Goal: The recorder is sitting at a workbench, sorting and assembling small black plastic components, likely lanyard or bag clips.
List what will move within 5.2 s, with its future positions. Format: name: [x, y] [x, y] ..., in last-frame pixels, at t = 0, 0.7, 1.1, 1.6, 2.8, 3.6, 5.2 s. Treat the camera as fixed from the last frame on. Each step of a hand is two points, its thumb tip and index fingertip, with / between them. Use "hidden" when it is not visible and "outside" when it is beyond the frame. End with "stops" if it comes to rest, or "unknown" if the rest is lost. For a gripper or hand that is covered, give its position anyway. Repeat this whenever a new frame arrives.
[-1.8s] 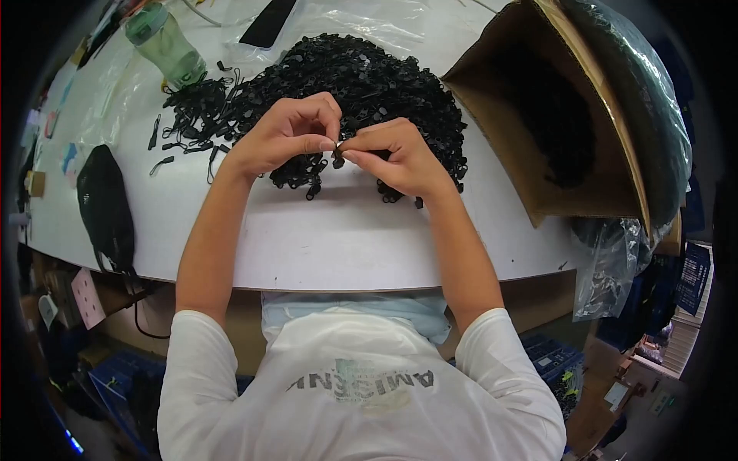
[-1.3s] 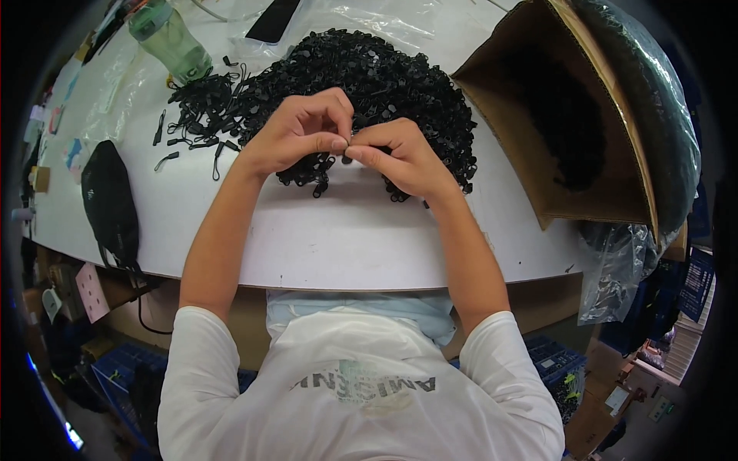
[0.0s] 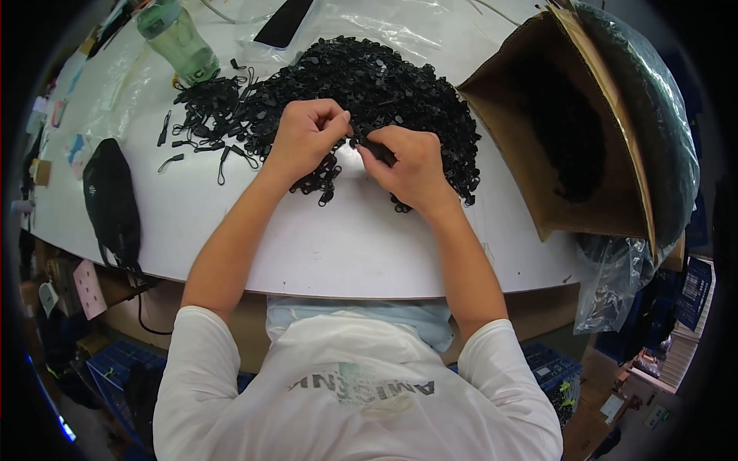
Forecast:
black zipper slider: [354, 143] [361, 145] [368, 155] [369, 163] hidden hidden hidden
left hand: [350, 120]/[348, 135] [363, 125]/[372, 119] [365, 137]/[374, 125] [379, 137]/[376, 135] [357, 126]/[354, 129] [345, 121]/[319, 141] [346, 132]/[339, 133]
right hand: [360, 151]/[371, 143] [369, 141]/[374, 134] [374, 141]/[381, 143] [374, 148]/[387, 152] [360, 152]/[376, 154] [474, 101]/[451, 124] [372, 139]/[368, 128]

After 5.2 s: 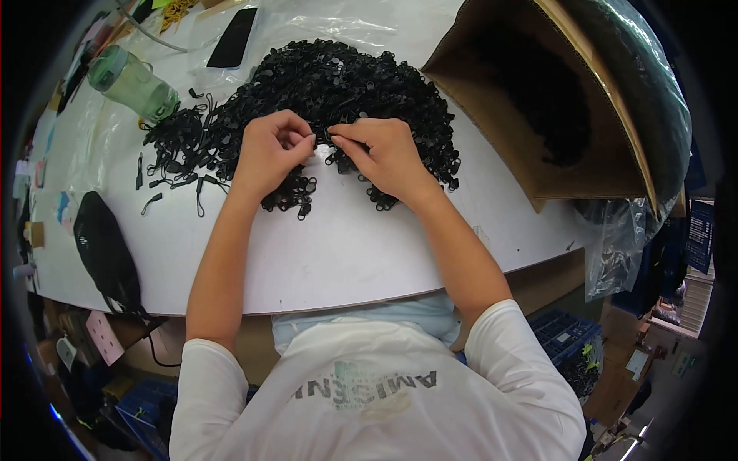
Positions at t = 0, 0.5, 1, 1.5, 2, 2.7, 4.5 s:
black zipper slider: [315, 142] [327, 152] [339, 164] [316, 155] [326, 159] stops
black corded zipper pull: [334, 138] [332, 149] [345, 149] [339, 154] [346, 150] [338, 152] [359, 157]
left hand: [312, 139]/[304, 141] [319, 143]/[312, 144] [332, 134]/[327, 146] [318, 123]/[321, 131] [323, 129]/[335, 121] [320, 149]/[327, 137] [292, 126]/[284, 148]
right hand: [339, 140]/[332, 130] [339, 157]/[341, 155] [336, 153]/[341, 146] [328, 157]/[336, 150] [330, 152]/[340, 150] [337, 158]/[348, 156] [338, 162]/[351, 168]

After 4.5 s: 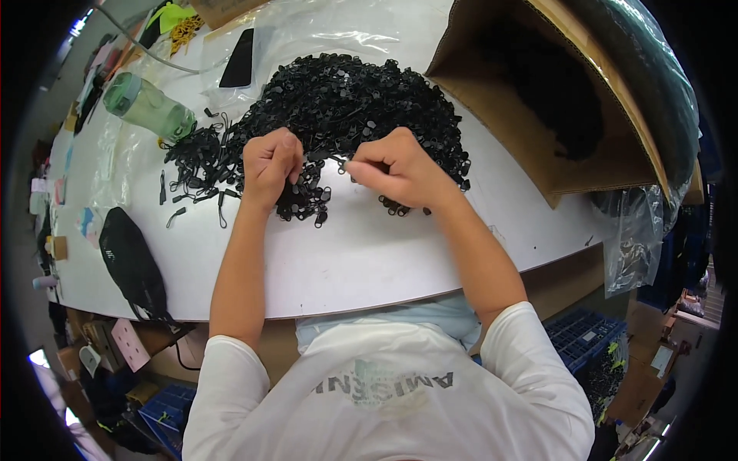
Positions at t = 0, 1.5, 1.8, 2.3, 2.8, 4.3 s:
black corded zipper pull: hidden hidden [441, 105] [414, 125] [383, 156] [381, 177]
black zipper slider: hidden hidden hidden hidden [350, 157] [361, 185]
left hand: [306, 141]/[300, 161] [350, 168]/[345, 160] [354, 160]/[349, 156] [361, 165]/[355, 160] [344, 143]/[343, 145] [357, 182]/[356, 176]
right hand: [352, 172]/[364, 177] [384, 139]/[406, 132] [427, 102]/[429, 112] [407, 130]/[398, 119] [368, 155]/[371, 151] [367, 188]/[363, 183]

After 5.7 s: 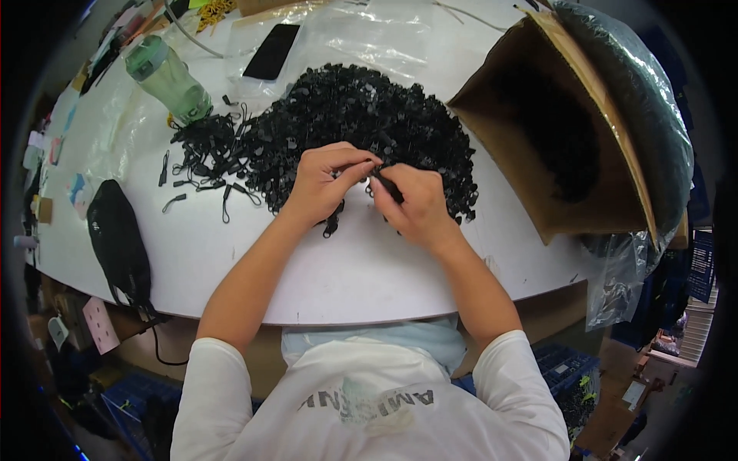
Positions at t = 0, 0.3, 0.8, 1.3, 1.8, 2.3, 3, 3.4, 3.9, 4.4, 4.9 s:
black corded zipper pull: [389, 186] [382, 186] [380, 195] [393, 183] [381, 185] [382, 183] [379, 182] [387, 184] [397, 190] [394, 202] [401, 197]
left hand: [369, 165]/[375, 160] [362, 176]/[373, 167] [363, 190]/[373, 180] [372, 175]/[376, 168] [362, 175]/[364, 166] [357, 175]/[364, 167] [364, 176]/[373, 165] [361, 161]/[363, 157] [380, 187]/[380, 182] [372, 183]/[369, 178] [357, 167]/[340, 181]
right hand: [373, 185]/[376, 182] [374, 188]/[382, 186] [379, 200]/[385, 197] [379, 185]/[383, 182] [371, 186]/[378, 182] [373, 183]/[380, 184] [374, 186]/[383, 186] [376, 183]/[385, 184] [378, 190]/[390, 186] [375, 205]/[386, 206] [381, 202]/[401, 200]

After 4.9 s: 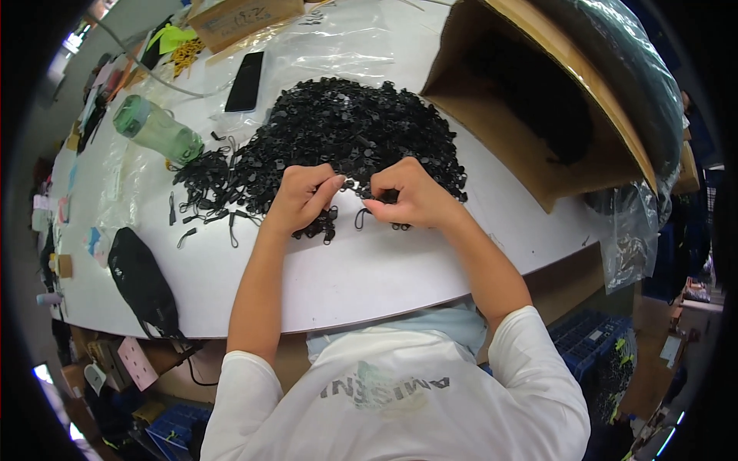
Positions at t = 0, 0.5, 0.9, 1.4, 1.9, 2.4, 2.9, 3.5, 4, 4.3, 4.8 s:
black corded zipper pull: hidden hidden [448, 123] [442, 128] [438, 123] [397, 144] [386, 166] [369, 187] [368, 192] [377, 181] [376, 191]
black zipper slider: hidden hidden hidden hidden hidden hidden [331, 172] [345, 190] [344, 201] [350, 192] [349, 207]
left hand: [340, 177]/[328, 193] [416, 436]/[470, 336] outside [381, 460]/outside [333, 194]/[327, 177] [326, 189]/[321, 182] [324, 172]/[322, 163] [333, 183]/[340, 176] [330, 192]/[342, 186] [333, 189]/[343, 181] [332, 196]/[343, 189]
right hand: [368, 205]/[387, 200] [563, 118]/[537, 131] [450, 113]/[437, 110] [438, 111]/[426, 115] [420, 117]/[409, 109] [383, 143]/[389, 165] [363, 172]/[372, 178] [360, 190]/[352, 183] [359, 199]/[350, 193] [361, 190]/[354, 182] [358, 205]/[353, 202]

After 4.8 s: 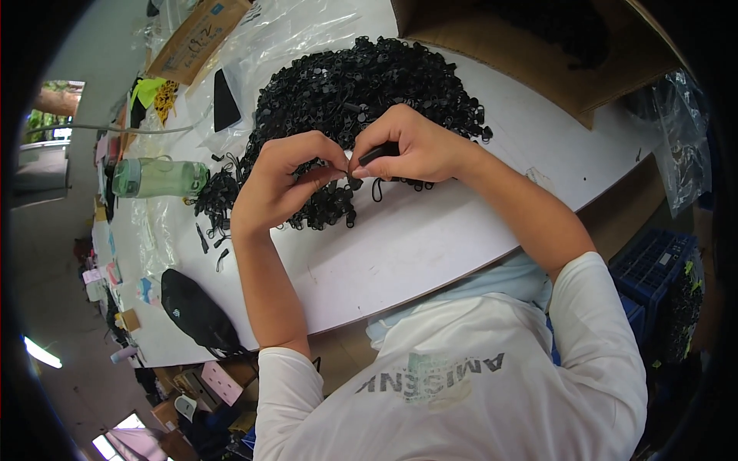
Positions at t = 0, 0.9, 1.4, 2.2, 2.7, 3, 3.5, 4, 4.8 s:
black corded zipper pull: [378, 153] [379, 136] [376, 140] [387, 128] [388, 140] [385, 142] [383, 140] [392, 133] [382, 138]
black zipper slider: [354, 181] [355, 148] [346, 141] hidden hidden hidden hidden hidden [352, 140]
left hand: [333, 175]/[339, 164] [352, 124]/[351, 150] [340, 120]/[337, 129] [360, 119]/[369, 111] [362, 138]/[368, 123] [364, 145]/[366, 133] [357, 141]/[360, 129] [370, 141]/[372, 122] [354, 126]/[352, 124]
right hand: [362, 175]/[357, 174] [363, 148]/[363, 131] [363, 149]/[372, 138] [367, 134]/[373, 130] [372, 148]/[379, 144] [374, 146]/[388, 144] [375, 143]/[386, 139] [393, 142]/[393, 135] [367, 142]/[381, 137]

